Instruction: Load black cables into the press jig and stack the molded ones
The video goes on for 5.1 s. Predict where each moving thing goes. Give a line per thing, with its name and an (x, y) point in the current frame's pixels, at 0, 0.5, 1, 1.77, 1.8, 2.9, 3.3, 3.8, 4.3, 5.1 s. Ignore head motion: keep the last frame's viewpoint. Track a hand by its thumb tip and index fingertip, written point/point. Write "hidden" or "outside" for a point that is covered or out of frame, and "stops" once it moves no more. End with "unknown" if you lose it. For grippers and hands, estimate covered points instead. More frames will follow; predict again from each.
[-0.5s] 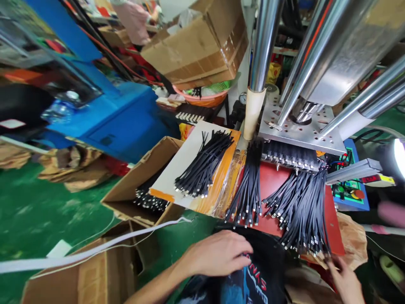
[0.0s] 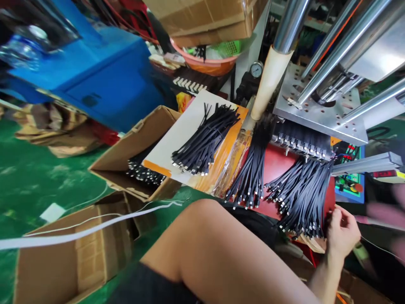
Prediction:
smartphone: hidden hidden (271, 291) (271, 291) (271, 291) (274, 280) (279, 283) (283, 284) (279, 303) (279, 303)
right hand: (338, 211)/(337, 204) (337, 209)/(333, 207) (333, 209)/(328, 206) (294, 297)/(290, 296) (287, 295)/(284, 294) (263, 286)/(280, 277) (269, 291)/(288, 290) (272, 292)/(288, 290) (321, 301)/(328, 300) (327, 205)/(324, 204)

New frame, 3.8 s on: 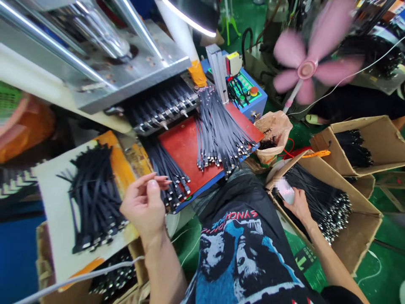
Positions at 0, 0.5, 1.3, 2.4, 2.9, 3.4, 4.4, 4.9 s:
bunch of molded black cables: (161, 106) (161, 106) (161, 106) (161, 106) (161, 106) (171, 126) (194, 171) (192, 196)
smartphone: (285, 190) (289, 202) (289, 202) hidden hidden hidden hidden hidden
left hand: (154, 182)/(154, 175) (152, 185)/(156, 180) (151, 188)/(154, 181) (143, 188)/(150, 182) (145, 188)/(151, 181) (142, 185)/(148, 175) (199, 173)/(216, 189) (179, 240)/(199, 238)
right hand: (284, 201)/(290, 188) (295, 174)/(299, 168) (238, 126)/(241, 127) (237, 128)/(240, 132) (210, 114)/(210, 112) unknown

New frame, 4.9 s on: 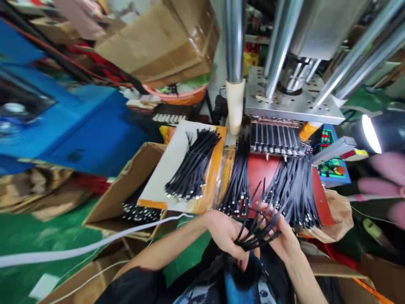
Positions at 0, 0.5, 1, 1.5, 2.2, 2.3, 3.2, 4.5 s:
bunch of molded black cables: (258, 226) (191, 163) hidden hidden hidden hidden hidden hidden
flat black cable: hidden hidden hidden (259, 189) (264, 197) (265, 199) (263, 192) (256, 131)
left hand: (251, 269)/(251, 274) (174, 190)/(175, 176) (238, 178)/(236, 181) (254, 183)/(248, 197) (251, 227)/(246, 232) (253, 223)/(248, 228) (269, 182)/(270, 191) (251, 156)/(258, 149)
right hand: (278, 218)/(262, 211) (197, 143)/(208, 149) (287, 194)/(292, 203) (263, 210)/(268, 220) (266, 187)/(262, 190) (271, 188)/(269, 187) (263, 201)/(256, 204) (256, 128)/(261, 135)

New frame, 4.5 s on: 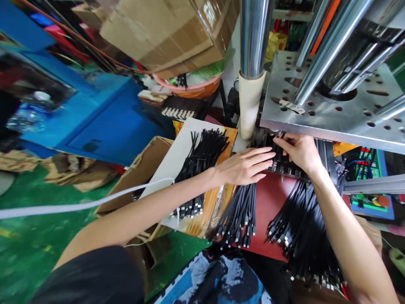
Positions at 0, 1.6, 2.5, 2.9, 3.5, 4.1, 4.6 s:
flat black cable: (272, 149) (270, 161) (274, 152) stops
flat black cable: hidden hidden (270, 231) (285, 248) (290, 247) stops
left hand: (262, 176)/(272, 168) (279, 133)/(277, 132) (271, 224)/(264, 236) (269, 256)/(267, 268) (302, 231)/(296, 233) (295, 217)/(293, 225) (298, 219)/(295, 225)
right hand: (273, 140)/(279, 149) (289, 128)/(280, 123) (272, 260)/(275, 276) (281, 244)/(273, 237) (276, 236)/(277, 249) (282, 231)/(280, 240) (278, 230)/(279, 239)

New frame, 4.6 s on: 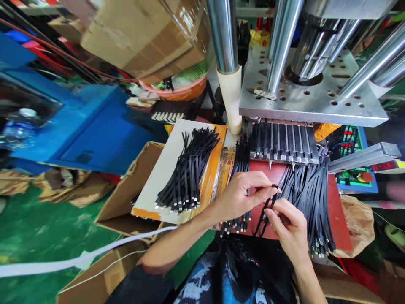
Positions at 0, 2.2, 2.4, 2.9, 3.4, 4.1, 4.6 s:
flat black cable: (266, 211) (270, 145) (272, 138) stops
flat black cable: hidden hidden hidden hidden (261, 206) (279, 216) (276, 217)
left hand: (278, 192)/(277, 199) (276, 125)/(275, 125) (257, 158)/(253, 160) (244, 187)/(241, 191) (267, 204)/(267, 213) (271, 230)/(270, 227) (290, 203)/(288, 207)

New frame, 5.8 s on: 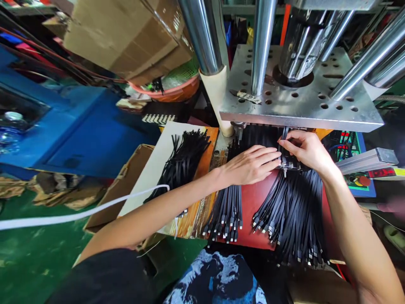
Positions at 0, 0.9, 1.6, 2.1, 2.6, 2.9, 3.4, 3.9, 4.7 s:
flat black cable: (283, 142) (286, 145) (276, 147) (276, 147) (276, 147) (276, 147) (276, 147) (276, 147) hidden
flat black cable: hidden hidden hidden (228, 196) (253, 223) (270, 238) (278, 231) (279, 227) (301, 149)
left hand: (270, 172)/(280, 166) (287, 150)/(286, 132) (234, 187)/(228, 189) (234, 192)/(227, 194) (261, 221)/(260, 230) (275, 259)/(263, 272) (290, 214)/(286, 220) (296, 218)/(287, 227) (289, 158)/(296, 150)
right hand: (277, 141)/(281, 147) (293, 138)/(285, 128) (286, 200)/(295, 206) (288, 207)/(291, 212) (284, 224)/(284, 228) (268, 258)/(267, 251) (271, 230)/(266, 235) (274, 225)/(273, 238) (293, 141)/(303, 150)

